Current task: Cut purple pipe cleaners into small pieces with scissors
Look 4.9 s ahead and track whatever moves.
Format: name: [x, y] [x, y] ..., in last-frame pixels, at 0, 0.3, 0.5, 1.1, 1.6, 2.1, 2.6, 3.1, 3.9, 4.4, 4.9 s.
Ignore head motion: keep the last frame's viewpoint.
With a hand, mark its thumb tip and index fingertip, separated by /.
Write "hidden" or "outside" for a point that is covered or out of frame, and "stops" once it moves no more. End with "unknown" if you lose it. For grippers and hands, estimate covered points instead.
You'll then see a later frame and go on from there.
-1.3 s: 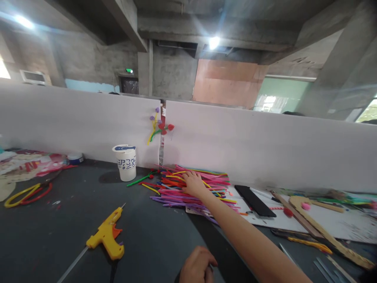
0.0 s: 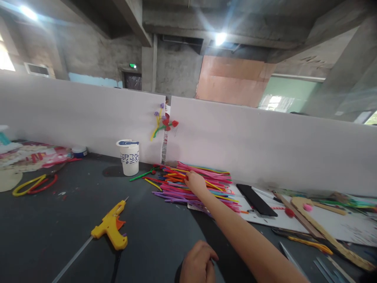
bunch of purple pipe cleaners: [184, 200] [184, 200] [184, 200] [183, 199] [183, 197] [185, 195] [208, 182] [181, 256] [178, 244] stops
short green pipe cleaner: hidden hidden hidden [219, 217] [219, 217] [219, 217] [219, 217] [221, 233] [219, 211] stops
left hand: [205, 263]/[220, 263] [205, 264]/[220, 264] [205, 263]/[220, 264] [204, 264]/[221, 265] [204, 262]/[220, 264] [204, 263]/[221, 264] [201, 239]/[202, 233] [173, 224]/[174, 226] [183, 230]/[184, 235] stops

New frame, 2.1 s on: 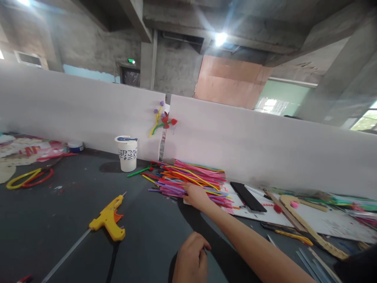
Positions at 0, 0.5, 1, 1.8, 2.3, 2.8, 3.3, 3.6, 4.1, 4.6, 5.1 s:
bunch of purple pipe cleaners: [181, 191] [204, 179] [177, 246] [175, 235] [177, 235] [177, 236] [177, 236] [176, 236] [176, 234] [176, 234] [194, 243]
short green pipe cleaner: [213, 211] [213, 211] [215, 226] [213, 206] stops
left hand: [198, 252]/[214, 253] [196, 230]/[197, 225] [170, 217]/[171, 218] [180, 222]/[181, 227] [181, 221]/[182, 226] [182, 221]/[182, 227] [182, 222]/[182, 227] [181, 222]/[181, 227] [182, 222]/[181, 227] [182, 221]/[182, 227] [205, 234]/[209, 243]
right hand: [182, 193]/[182, 188] [193, 177]/[192, 178] [192, 235]/[194, 247] [182, 188]/[182, 182] [189, 184]/[189, 179] [182, 188]/[181, 183] [186, 185]/[186, 179] [190, 182]/[190, 175] [188, 197]/[188, 187] [191, 174]/[192, 169] [203, 222]/[203, 229]

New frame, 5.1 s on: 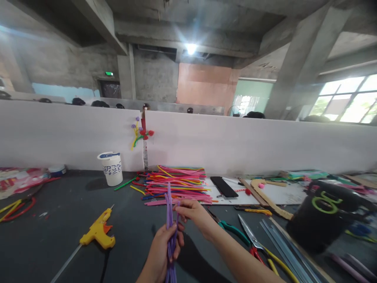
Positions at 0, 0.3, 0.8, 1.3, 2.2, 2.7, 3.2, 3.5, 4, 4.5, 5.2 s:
bunch of purple pipe cleaners: [171, 232] [180, 242] [195, 276] outside [205, 279] [207, 281] [198, 282] outside outside outside [209, 275]
few purple pipe cleaners: hidden hidden hidden hidden hidden hidden hidden hidden hidden [160, 221] [167, 214]
left hand: [177, 223]/[182, 229] [190, 240]/[191, 255] [200, 280]/outside [211, 261]/[211, 269] [212, 278]/outside outside [203, 277]/outside [205, 278]/[205, 282] [204, 274]/outside [179, 228]/[179, 235] [213, 241]/[221, 254]
right hand: [174, 213]/[175, 219] [210, 204]/[210, 215] [212, 238]/[203, 241] [210, 255]/[202, 245] [227, 230]/[212, 234] [216, 244]/[202, 252] [207, 262]/[205, 273] [211, 256]/[207, 268] [209, 259]/[212, 272] [223, 231]/[219, 245] [215, 234]/[210, 242]

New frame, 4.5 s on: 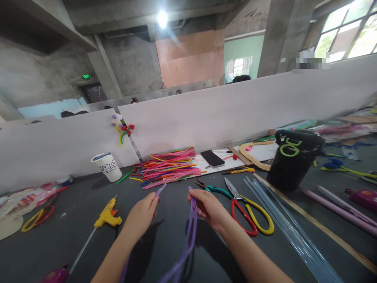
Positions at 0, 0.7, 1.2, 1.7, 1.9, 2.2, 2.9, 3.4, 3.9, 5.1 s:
bunch of purple pipe cleaners: [191, 234] [180, 221] [168, 219] [163, 213] [166, 216] [164, 218] [164, 223] [162, 220] [160, 218] [170, 223]
few purple pipe cleaners: [154, 198] [161, 192] stops
scissors with red and yellow handles: [238, 197] [238, 197] [238, 197] [238, 197] [238, 197] [238, 197] [238, 197] [238, 197] [238, 197] [215, 202]
left hand: [158, 197]/[161, 202] [183, 199]/[191, 207] [171, 217]/[173, 226] [165, 216]/[167, 222] [168, 217]/[172, 223] [166, 219]/[171, 226] [166, 224]/[170, 229] unknown
right hand: [190, 191]/[189, 201] [184, 194]/[182, 201] [175, 204]/[171, 216] [184, 215]/[177, 216] [184, 218]/[176, 219] [182, 219]/[176, 222] [178, 227]/[171, 231] unknown

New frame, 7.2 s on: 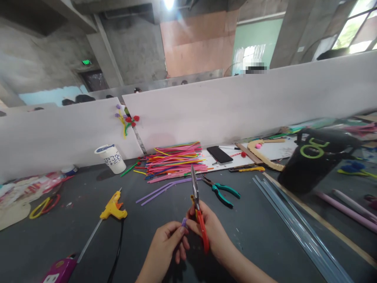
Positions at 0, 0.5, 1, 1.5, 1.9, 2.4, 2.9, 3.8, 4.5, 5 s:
bunch of purple pipe cleaners: [183, 226] [185, 223] [178, 203] [180, 203] [178, 203] [182, 198] [183, 200] [182, 200] [179, 213] [186, 212]
scissors with red and yellow handles: [197, 204] [196, 202] [207, 210] [201, 221] [198, 218] [201, 214] [200, 214] [202, 216] [199, 213] [195, 195]
left hand: [186, 225]/[189, 234] [188, 221]/[188, 228] [179, 201]/[180, 206] [180, 205]/[181, 212] [179, 203]/[180, 210] [182, 198]/[184, 207] [184, 200]/[185, 208] [182, 201]/[183, 208] [184, 204]/[185, 209] [188, 208]/[189, 217]
right hand: [186, 220]/[192, 216] [188, 218]/[193, 212] [201, 218]/[212, 223] [198, 229]/[210, 240] [193, 226]/[210, 240] [196, 220]/[213, 234] [195, 217]/[210, 231] [197, 222]/[212, 233] [195, 216]/[210, 228] [192, 203]/[200, 209]

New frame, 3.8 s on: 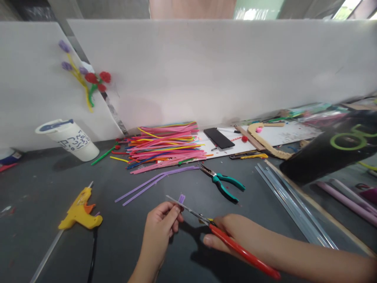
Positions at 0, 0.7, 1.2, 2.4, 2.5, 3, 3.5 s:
bunch of purple pipe cleaners: [180, 204] [175, 220] [186, 221] [182, 218] [181, 218] [166, 206] [168, 207]
scissors with red and yellow handles: [207, 222] [202, 217] [197, 194] [186, 193] [186, 192] [206, 216] [197, 225]
left hand: [180, 205]/[182, 214] [182, 206]/[184, 213] [189, 215]/[191, 225] [185, 219]/[184, 230] [184, 219]/[185, 228] [168, 207]/[171, 212] [169, 209]/[172, 218]
right hand: [204, 238]/[222, 247] [199, 225]/[223, 245] [197, 211]/[206, 217] [190, 216]/[189, 213] [187, 214]/[187, 212] [208, 236]/[224, 239] [198, 243]/[215, 251]

